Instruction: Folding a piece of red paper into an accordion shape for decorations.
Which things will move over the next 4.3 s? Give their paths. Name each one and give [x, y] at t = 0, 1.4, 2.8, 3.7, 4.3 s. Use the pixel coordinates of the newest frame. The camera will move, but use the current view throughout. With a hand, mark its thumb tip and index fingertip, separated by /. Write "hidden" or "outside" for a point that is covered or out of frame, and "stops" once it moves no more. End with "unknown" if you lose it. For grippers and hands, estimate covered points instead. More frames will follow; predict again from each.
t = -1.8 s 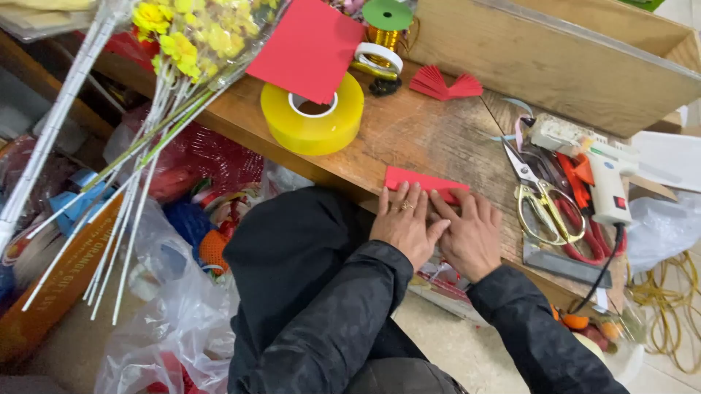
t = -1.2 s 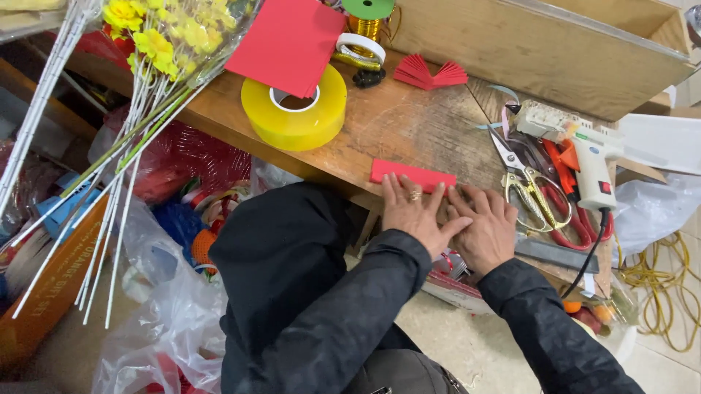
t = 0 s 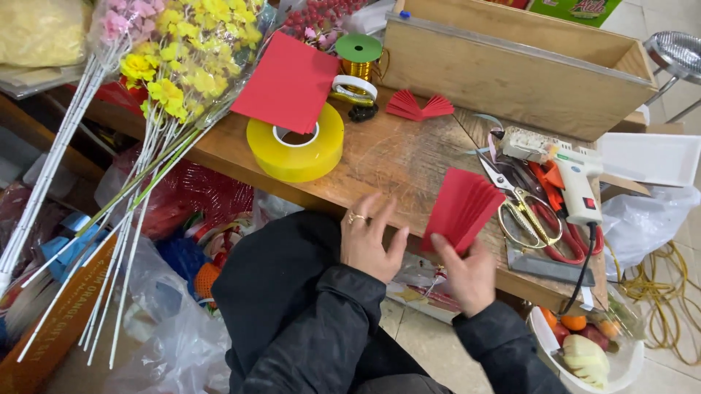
pleated red paper: [461, 212] [410, 206] [408, 205] [413, 203] [416, 203]
left hand: [407, 228]/[398, 197] [404, 208]/[406, 209] [407, 209]/[398, 212] [406, 209]/[396, 214] [431, 227]/[407, 204]
right hand: [431, 234]/[441, 233] [424, 213]/[421, 208] [418, 222]/[416, 202] [414, 226]/[411, 205] [440, 220]/[435, 204]

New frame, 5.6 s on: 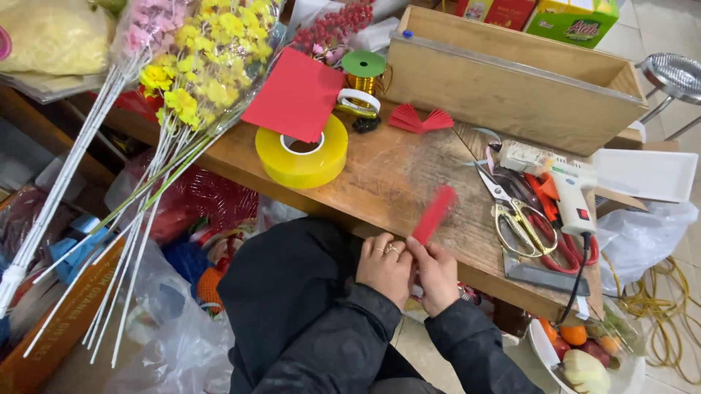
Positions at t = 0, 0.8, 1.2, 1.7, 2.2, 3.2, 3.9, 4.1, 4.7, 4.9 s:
pleated red paper: [432, 218] [410, 220] [410, 220] [408, 219] [399, 217] [401, 217] [407, 231] [387, 268] [443, 329] [442, 330]
left hand: [416, 262]/[410, 254] [400, 226]/[403, 219] [403, 222]/[399, 227] [398, 218]/[396, 215] [398, 214]/[396, 214] [404, 237]/[378, 211] [373, 237]/[346, 191] [400, 288]/[399, 279] [450, 346]/[453, 312] [445, 342]/[452, 308]
right hand: [410, 239]/[410, 245] [426, 226]/[416, 218] [422, 225]/[420, 220] [420, 218]/[421, 211] [401, 231]/[399, 214] [440, 232]/[438, 214] [414, 261]/[414, 258] [397, 310]/[395, 303] [454, 333]/[446, 315] [454, 329]/[447, 317]

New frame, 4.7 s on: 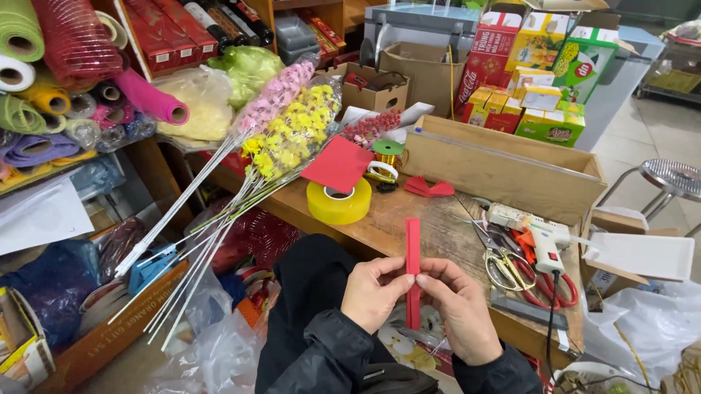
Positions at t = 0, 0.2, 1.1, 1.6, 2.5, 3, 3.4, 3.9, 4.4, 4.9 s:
pleated red paper: [413, 273] [413, 277] [408, 285] [421, 272] [453, 255] [456, 256] [458, 259] [457, 270] [449, 284] [447, 278]
left hand: [415, 278]/[419, 261] [413, 279]/[420, 261] [403, 284]/[409, 268] [414, 290]/[423, 279] [438, 281]/[435, 258] [441, 282]/[435, 254] [433, 273]/[426, 255] [430, 279]/[427, 264] [421, 282]/[422, 272] [420, 277]/[418, 273]
right hand: [420, 277]/[417, 268] [422, 277]/[418, 272] [423, 294]/[411, 271] [409, 301]/[429, 235] [468, 270]/[471, 228] [474, 272]/[472, 228] [470, 282]/[487, 225] [466, 286]/[478, 252] [489, 292]/[467, 251] [470, 312]/[459, 248]

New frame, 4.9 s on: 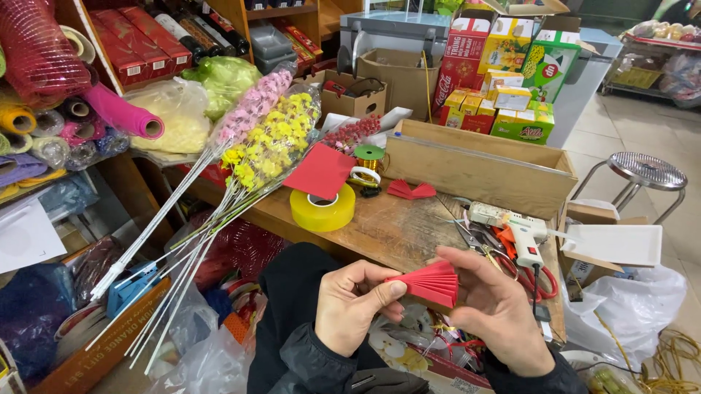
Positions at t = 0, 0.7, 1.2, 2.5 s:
pleated red paper: [429, 283] [424, 287] [422, 309] [401, 300]
left hand: [403, 283]/[402, 280] [424, 309]/[411, 265] [430, 308]/[427, 307] [389, 306]/[386, 305]
right hand: [453, 316]/[439, 253] [448, 298]/[458, 261] [436, 315]/[439, 282] [406, 312]/[404, 286]

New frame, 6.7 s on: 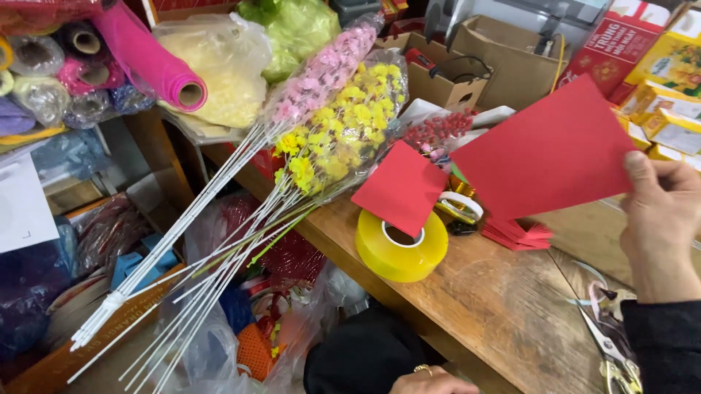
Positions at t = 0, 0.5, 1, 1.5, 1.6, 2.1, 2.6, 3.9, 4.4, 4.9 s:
red paper sheet: [544, 151] [497, 311] [516, 311] [517, 307] [516, 307] [509, 301] [515, 305] [512, 303] [517, 305] [518, 305]
left hand: outside/[477, 386] outside/[482, 393] [505, 358]/[502, 349] [499, 348]/[490, 347] [496, 348]/[488, 348] [497, 340]/[493, 339] outside/[519, 350] outside/[506, 350] outside/[507, 352] outside/[536, 353]
right hand: [637, 151]/[645, 175] [528, 387]/[525, 368] [552, 382]/[548, 369] [545, 389]/[546, 371] [549, 386]/[549, 368] [509, 380]/[522, 344] [516, 388]/[522, 351] [506, 393]/[513, 350] outside/[517, 351] outside/[552, 365]

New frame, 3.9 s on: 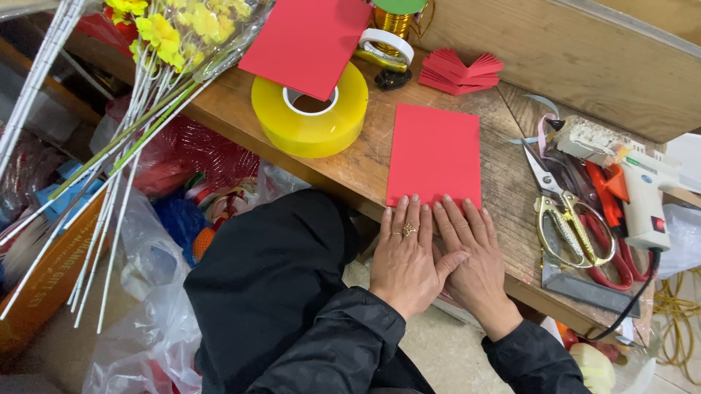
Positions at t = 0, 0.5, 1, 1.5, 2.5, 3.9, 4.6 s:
red paper sheet: [435, 156] [439, 158] [440, 158] [439, 159] [439, 159] [456, 131] [429, 159]
left hand: [466, 257]/[426, 208] [473, 255]/[428, 209] [487, 255]/[454, 205] [432, 239]/[396, 193] [397, 241]/[391, 195] [393, 216]/[374, 185] [424, 200]/[419, 200]
right hand: [429, 247]/[436, 206] [430, 249]/[438, 206] [450, 252]/[473, 212] [453, 252]/[478, 212] [454, 265]/[483, 211] [476, 200]/[467, 186] [458, 211]/[455, 203]

